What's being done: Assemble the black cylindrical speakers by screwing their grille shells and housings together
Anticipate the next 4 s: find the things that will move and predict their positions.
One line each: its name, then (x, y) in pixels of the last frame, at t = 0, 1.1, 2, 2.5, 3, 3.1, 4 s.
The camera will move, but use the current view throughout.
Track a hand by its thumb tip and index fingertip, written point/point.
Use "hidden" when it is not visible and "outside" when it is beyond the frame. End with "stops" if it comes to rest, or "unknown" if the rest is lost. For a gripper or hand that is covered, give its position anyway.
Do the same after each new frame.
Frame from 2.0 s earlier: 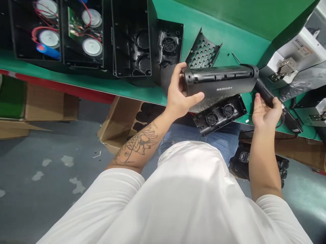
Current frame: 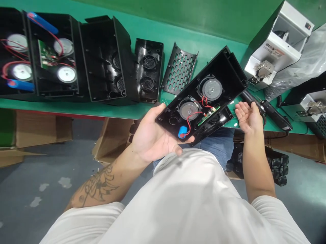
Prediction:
black cylindrical speaker housing: (203, 98) (206, 107) (159, 77) (158, 77) (172, 79) (174, 78) (186, 87)
black speaker grille shell: (214, 122) (214, 122) (208, 121) (208, 121) (215, 113) (211, 111) (211, 109)
left hand: (167, 103)/(197, 112) (174, 113)/(198, 124) (115, 105)/(153, 101) (115, 101)/(154, 98) (136, 100)/(168, 106) (139, 100)/(169, 106) (150, 101)/(175, 110)
right hand: (255, 102)/(245, 103) (246, 103)/(243, 102) (211, 132)/(210, 130) (213, 129)/(214, 131) (215, 124)/(215, 130) (214, 122)/(213, 126) (215, 119)/(207, 120)

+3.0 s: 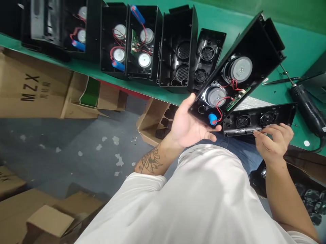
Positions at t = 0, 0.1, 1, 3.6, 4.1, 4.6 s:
black cylindrical speaker housing: (234, 78) (237, 77) (250, 88) (253, 112) (252, 111) (257, 109)
black speaker grille shell: (259, 120) (254, 117) (260, 115) (266, 115) (265, 114) (271, 113)
left hand: (193, 92)/(220, 104) (195, 93)/(222, 104) (208, 96)/(230, 110) (234, 128)/(223, 100) stops
right hand: (256, 131)/(253, 137) (255, 129)/(252, 133) (257, 125)/(247, 125) (303, 106)/(285, 121) (309, 107)/(284, 120) (322, 106)/(284, 116)

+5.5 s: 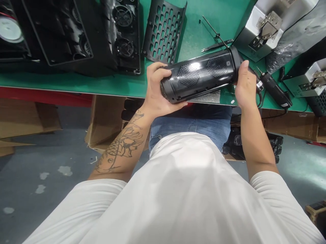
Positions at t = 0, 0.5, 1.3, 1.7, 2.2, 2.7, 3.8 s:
black speaker grille shell: (202, 71) (203, 72) (203, 72) (204, 72) (203, 71) (200, 75) (194, 73)
black long-bit electric screwdriver: (253, 76) (253, 76) (253, 76) (253, 76) hidden hidden (290, 93)
left hand: (186, 107)/(169, 73) (186, 109)/(172, 72) (183, 110)/(172, 69) (183, 108)/(174, 68) (187, 106)/(179, 68) (181, 103)/(178, 67) (290, 29)/(279, 43)

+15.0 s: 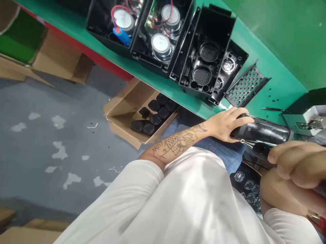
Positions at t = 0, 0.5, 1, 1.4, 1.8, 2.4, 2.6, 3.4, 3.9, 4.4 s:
black cylindrical speaker housing: (262, 134) (257, 134) (250, 141) (248, 133) stops
left hand: (239, 136)/(254, 122) (234, 145)/(244, 125) (237, 158)/(256, 166) (253, 151)/(272, 138) (248, 146)/(271, 130) (249, 145)/(266, 129) stops

